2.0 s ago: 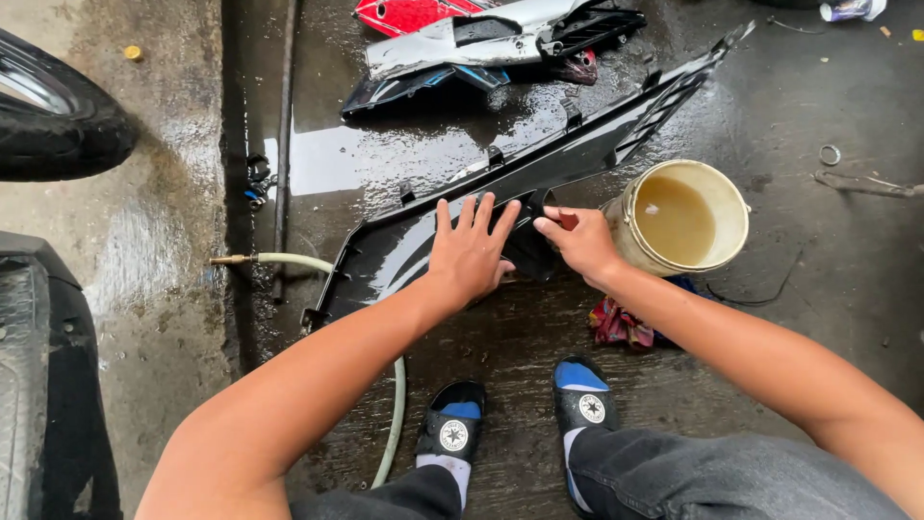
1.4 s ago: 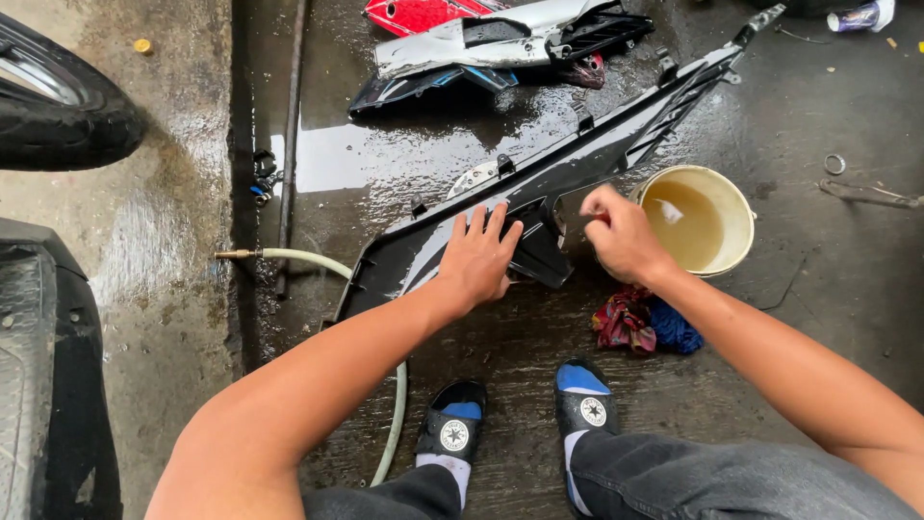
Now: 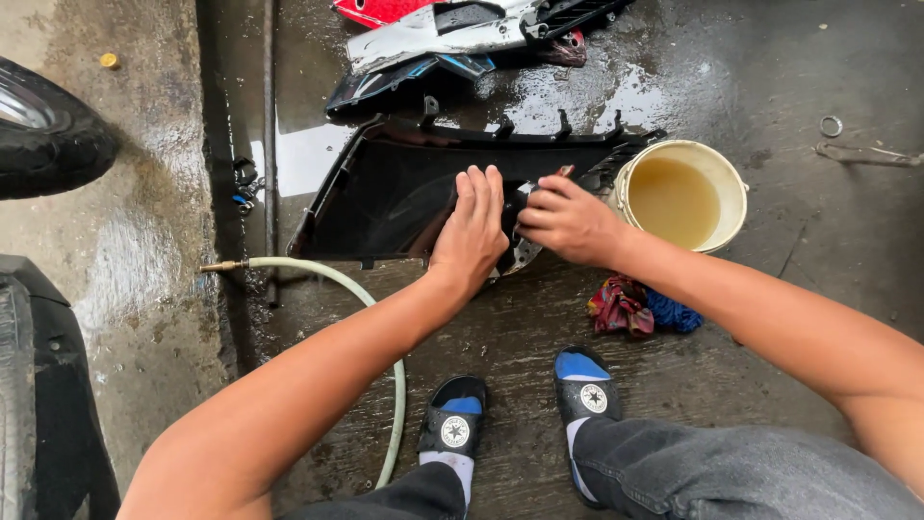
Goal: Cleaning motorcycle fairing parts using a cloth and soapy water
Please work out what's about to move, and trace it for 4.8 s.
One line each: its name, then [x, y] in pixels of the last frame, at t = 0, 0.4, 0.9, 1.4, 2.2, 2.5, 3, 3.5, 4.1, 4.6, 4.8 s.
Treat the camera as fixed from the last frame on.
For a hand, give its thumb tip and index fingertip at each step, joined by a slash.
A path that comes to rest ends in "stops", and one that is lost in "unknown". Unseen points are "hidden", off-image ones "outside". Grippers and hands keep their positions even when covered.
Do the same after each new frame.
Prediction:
small reddish scrubbing pad: [554, 178] [554, 178] [552, 192] hidden hidden [548, 185] [570, 168] [565, 167] [544, 184] [538, 187] [536, 188]
right hand: [523, 228]/[521, 227] [525, 220]/[521, 218] [527, 229]/[524, 229] [533, 199]/[518, 198] [551, 188]/[525, 190] [536, 208]/[525, 213] [539, 210]/[532, 210] [537, 203]/[526, 207] [535, 205]/[522, 210] [542, 204]/[526, 213] [543, 196]/[531, 201]

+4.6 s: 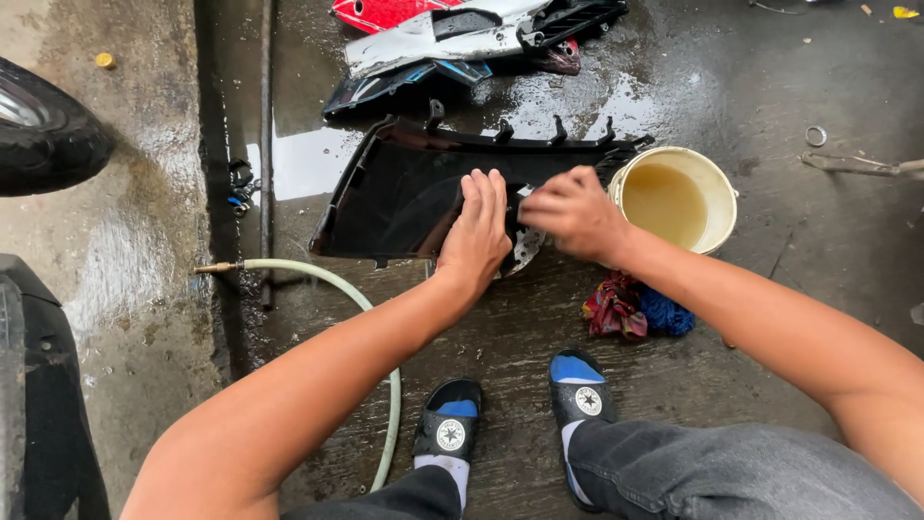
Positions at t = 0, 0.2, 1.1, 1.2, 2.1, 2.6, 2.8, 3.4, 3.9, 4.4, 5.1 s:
long black fairing panel: [461, 172] [460, 172] [462, 175] [462, 175] [461, 174] [461, 174] [462, 175] [462, 176] [460, 177] [460, 177] [483, 189]
small reddish scrubbing pad: [534, 191] [531, 192] [554, 182] [555, 181] [553, 181] [533, 190] [533, 191] [535, 196] [555, 183] [549, 189] [713, 187]
left hand: [493, 222]/[491, 183] [493, 221]/[491, 183] [493, 224]/[489, 189] [493, 224]/[489, 189] [494, 225]/[491, 187] [493, 224]/[490, 188] [491, 227]/[488, 191] [489, 228]/[488, 192] [492, 226]/[491, 189] [491, 226]/[489, 192] [499, 236]/[508, 209]
right hand: [537, 207]/[522, 216] [538, 199]/[526, 204] [526, 225]/[521, 226] [526, 225]/[523, 223] [534, 214]/[524, 221] [545, 196]/[525, 197] [550, 201]/[526, 208] [562, 186]/[541, 188] [539, 219]/[527, 227] [530, 221]/[519, 224] [689, 181]/[677, 177]

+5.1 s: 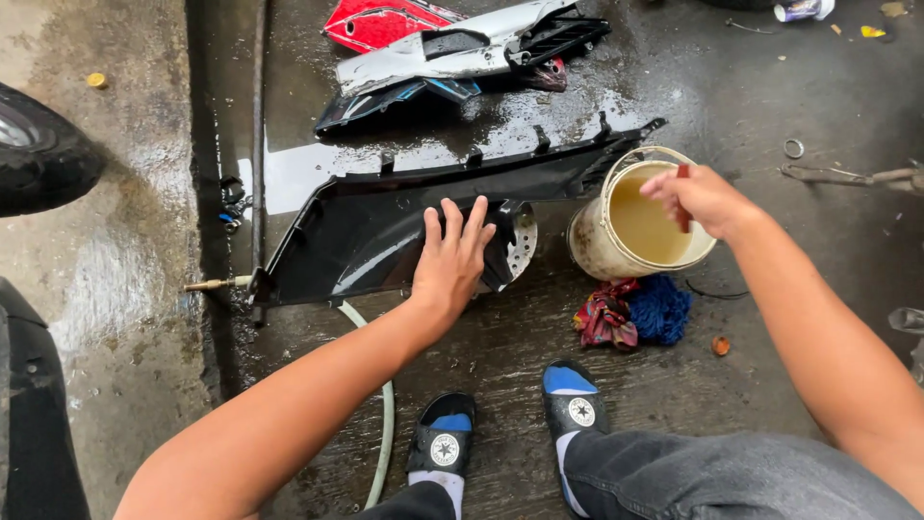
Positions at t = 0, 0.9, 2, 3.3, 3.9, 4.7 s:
long black fairing panel: [462, 202] [462, 210] stops
small reddish scrubbing pad: [683, 196] [629, 154] [484, 202] hidden hidden [472, 204]
left hand: [479, 248]/[487, 221] [460, 293]/[485, 239] [476, 285]/[492, 253] [428, 268]/[445, 239] [427, 266]/[441, 236] [424, 265]/[439, 236]
right hand: [660, 191]/[649, 187] [610, 162]/[579, 157] [487, 206]/[489, 204] [470, 229]/[454, 213] [457, 232]/[443, 223] [485, 210]/[472, 205]

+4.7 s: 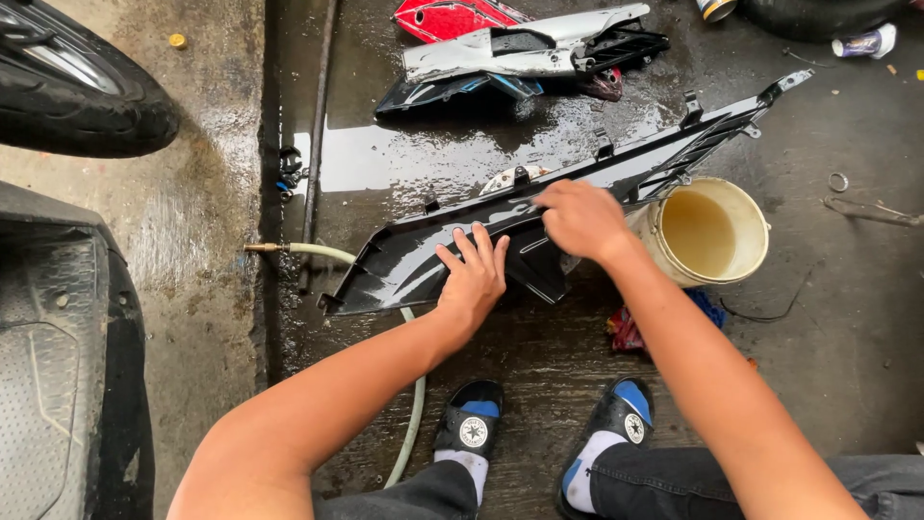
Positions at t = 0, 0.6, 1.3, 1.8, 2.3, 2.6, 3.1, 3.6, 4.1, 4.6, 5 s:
small reddish scrubbing pad: [539, 204] hidden hidden hidden hidden hidden [552, 195] [556, 199] [559, 202] [536, 207] [510, 212]
right hand: [553, 210]/[537, 205] [565, 202]/[546, 197] [549, 209]/[537, 200] [558, 196]/[547, 195] [554, 200]/[546, 199] [517, 230]/[504, 219] [562, 210]/[550, 197] [575, 200]/[561, 198] [576, 202]/[560, 204] [550, 212]/[536, 214] [522, 224]/[510, 219]

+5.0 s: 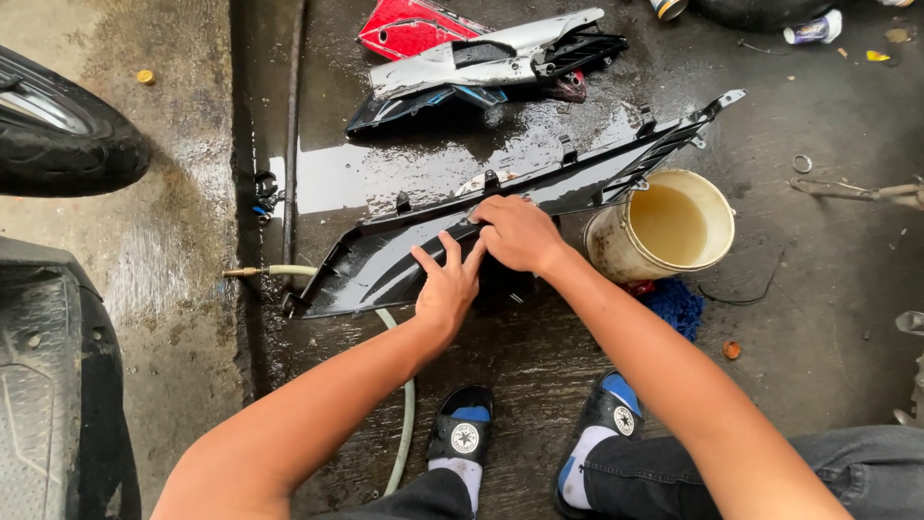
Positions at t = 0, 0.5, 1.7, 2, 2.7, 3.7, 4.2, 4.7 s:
long black fairing panel: [494, 217] [494, 215] [493, 214] [495, 215] [487, 226] [488, 240] stops
small reddish scrubbing pad: [476, 218] [478, 214] [485, 213] [505, 211] [550, 204] [514, 237] [541, 236] [539, 244]
left hand: [449, 273]/[469, 242] [448, 274]/[468, 243] [451, 271]/[468, 241] [452, 270]/[468, 243] [458, 321]/[478, 246] [476, 267]/[470, 210] [467, 268]/[464, 213] [467, 267]/[464, 212]
right hand: [488, 228]/[478, 225] [493, 225]/[478, 219] [500, 218]/[484, 218] [511, 216]/[495, 217] [569, 203]/[559, 207] [536, 249]/[518, 244] [565, 247]/[549, 249] [566, 246]/[538, 247]

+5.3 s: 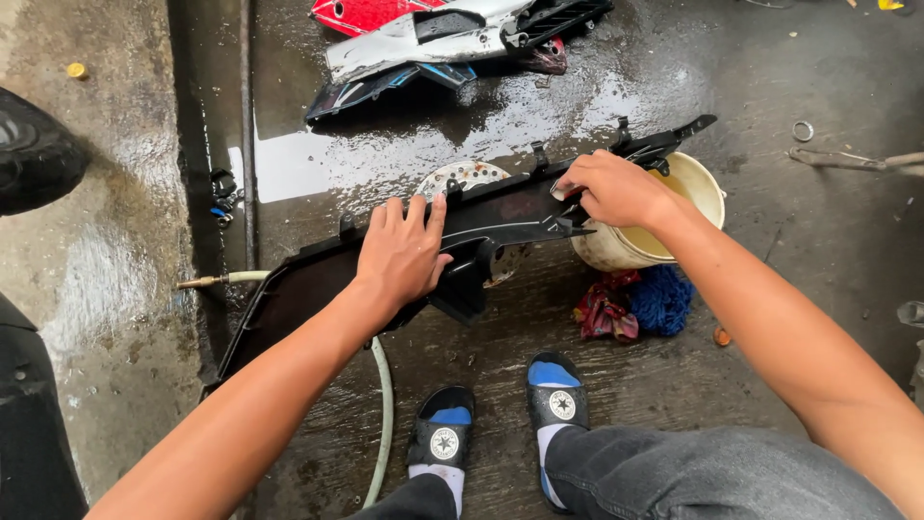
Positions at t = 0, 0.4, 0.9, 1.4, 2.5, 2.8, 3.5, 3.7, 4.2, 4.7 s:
small reddish scrubbing pad: [562, 191] [538, 227] [518, 230] [496, 232] [549, 191] [560, 187] [557, 202] [558, 199] [559, 201] [552, 211]
right hand: [588, 195]/[571, 191] [552, 223]/[540, 234] [530, 234]/[520, 238] [508, 231]/[498, 237] [571, 202]/[544, 197] [586, 194]/[561, 190] [584, 202]/[554, 204] [589, 201]/[556, 202] [587, 194]/[562, 202] [573, 194]/[559, 214]

